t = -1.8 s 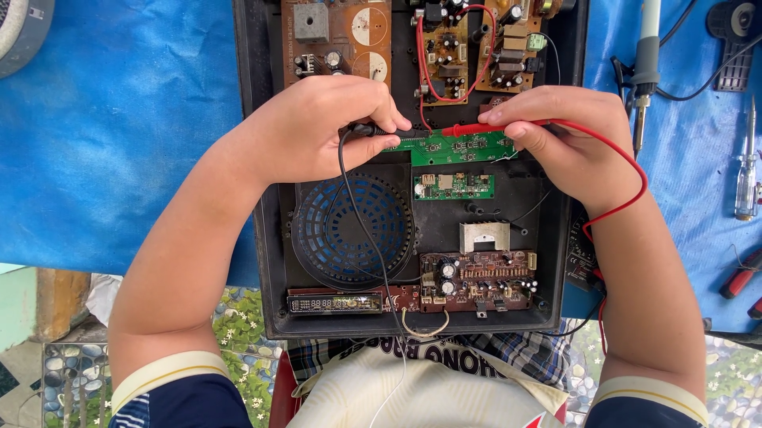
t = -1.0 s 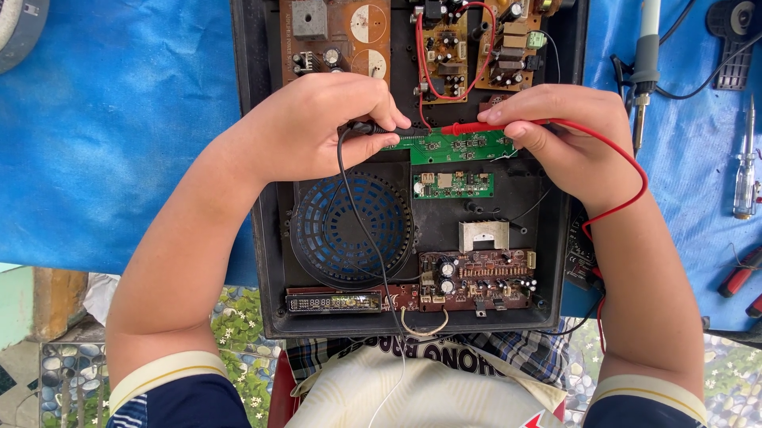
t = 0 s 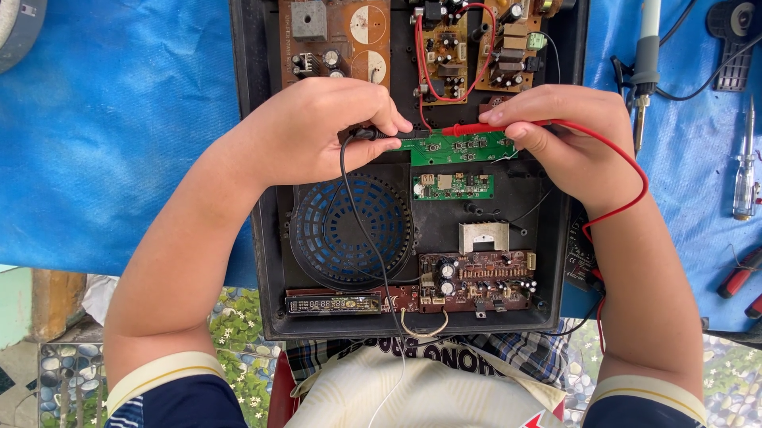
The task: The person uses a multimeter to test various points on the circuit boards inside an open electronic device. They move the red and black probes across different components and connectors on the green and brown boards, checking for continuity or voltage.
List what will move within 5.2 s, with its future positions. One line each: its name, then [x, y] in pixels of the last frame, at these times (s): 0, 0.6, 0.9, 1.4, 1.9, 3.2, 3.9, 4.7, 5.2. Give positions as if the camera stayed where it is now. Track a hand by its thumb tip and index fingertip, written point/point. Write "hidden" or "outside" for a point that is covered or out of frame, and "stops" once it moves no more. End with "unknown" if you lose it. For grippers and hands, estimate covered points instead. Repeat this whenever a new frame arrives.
red multimeter probe: [491, 127] [489, 128] [490, 126] [493, 123] [496, 121] [513, 96] [474, 110] [419, 72] [409, 78]
black multimeter probe: [380, 134] [378, 135] [378, 136] [378, 136] [378, 136] [343, 41] [320, 43] [319, 24] [318, 22]
left hand: [384, 148]/[381, 135] [384, 147]/[380, 135] [383, 148]/[384, 137] [384, 149]/[387, 136] [383, 148]/[385, 135] [360, 52]/[362, 6] [340, 55]/[337, 45] [331, 18]/[335, 24] [326, 14]/[329, 22]
right hand: [500, 133]/[497, 121] [500, 134]/[497, 121] [501, 133]/[498, 119] [508, 127]/[504, 117] [513, 120]/[507, 116] [543, 97]/[533, 96] [502, 134]/[487, 126] [454, 100]/[422, 76] [432, 107]/[413, 81]

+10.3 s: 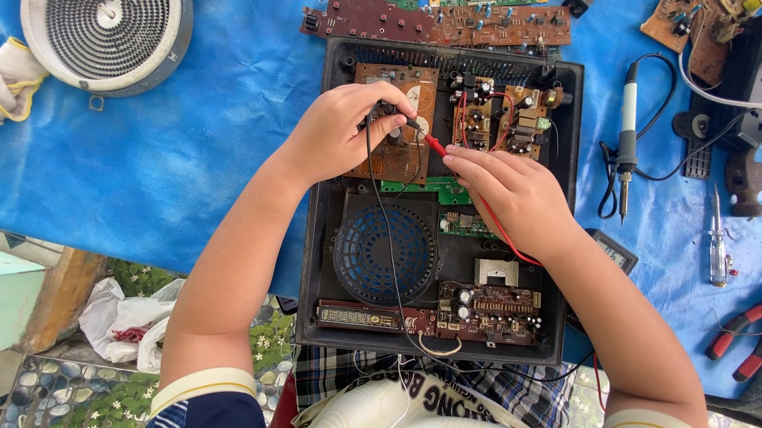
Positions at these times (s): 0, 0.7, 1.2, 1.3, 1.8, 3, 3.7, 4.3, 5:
red multimeter probe: [448, 156] [445, 157] [451, 158] [450, 160] [521, 126] [589, 148] [596, 156] [589, 164] [579, 171]
black multimeter probe: [400, 115] [401, 119] [406, 118] [405, 120] [404, 119] [512, 123] [510, 141] [499, 152] [496, 154]
left hand: [405, 114]/[410, 113] [404, 115]/[406, 117] [410, 113]/[410, 115] [410, 114]/[410, 116] [413, 115]/[411, 118] [515, 126]/[532, 129] [505, 142]/[510, 138] [502, 154]/[508, 147] [503, 159]/[508, 156]
right hand: [463, 173]/[446, 157] [461, 175]/[442, 158] [467, 175]/[448, 163] [468, 176]/[447, 163] [566, 158]/[542, 134] [610, 151]/[590, 140] [616, 158]/[594, 144] [608, 162]/[594, 148] [597, 166]/[585, 157]

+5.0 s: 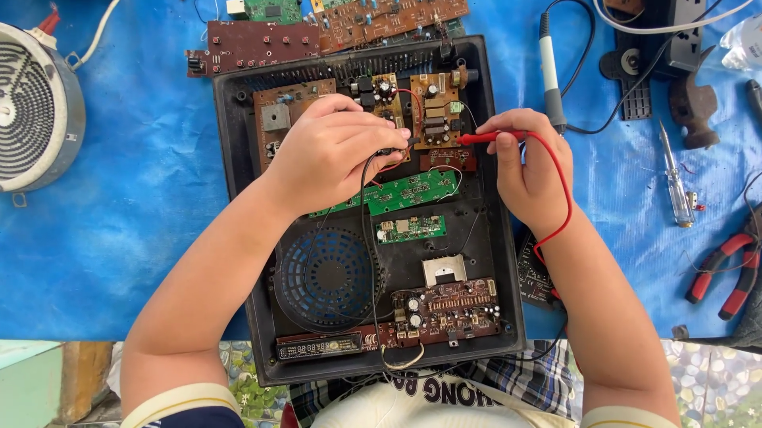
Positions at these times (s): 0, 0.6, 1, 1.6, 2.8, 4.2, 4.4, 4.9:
red multimeter probe: [492, 137] [495, 136] [494, 139] [493, 142] [482, 144] [478, 147] stops
left hand: [403, 150]/[405, 146] [401, 154]/[404, 149] [399, 157]/[403, 152] [399, 157]/[399, 153] [394, 158]/[396, 155] [386, 158]/[392, 152] stops
right hand: [506, 128]/[495, 121] [510, 129]/[497, 119] [512, 127]/[497, 128] [497, 131]/[492, 135] [484, 140]/[483, 136] stops

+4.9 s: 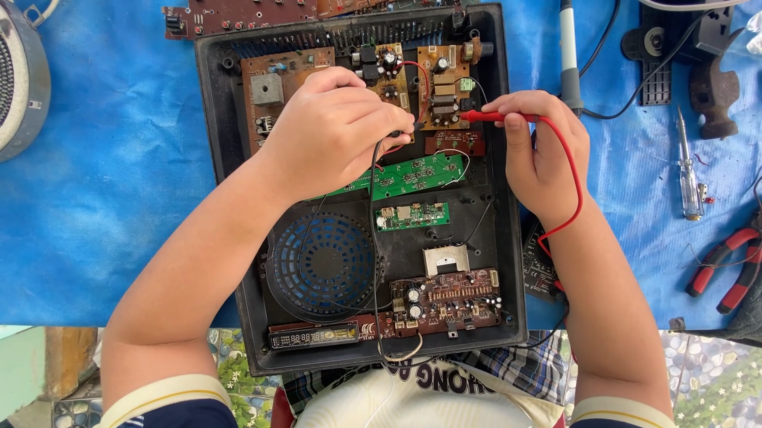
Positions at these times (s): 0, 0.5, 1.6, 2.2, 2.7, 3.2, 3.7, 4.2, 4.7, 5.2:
left hand: [398, 130]/[404, 124] [398, 127]/[404, 123] [400, 127]/[404, 121] [399, 128]/[404, 121] [401, 127]/[405, 120] [398, 123]/[405, 117] [399, 122]/[404, 116] [394, 118]/[404, 113] stops
right hand: [504, 111]/[503, 110] [505, 112]/[505, 110] [504, 111]/[503, 109] [505, 110]/[505, 111] [507, 110]/[507, 110] [507, 110]/[506, 107] [509, 108]/[510, 107] [508, 105]/[509, 105] [519, 106]/[506, 106] [524, 105]/[509, 106]

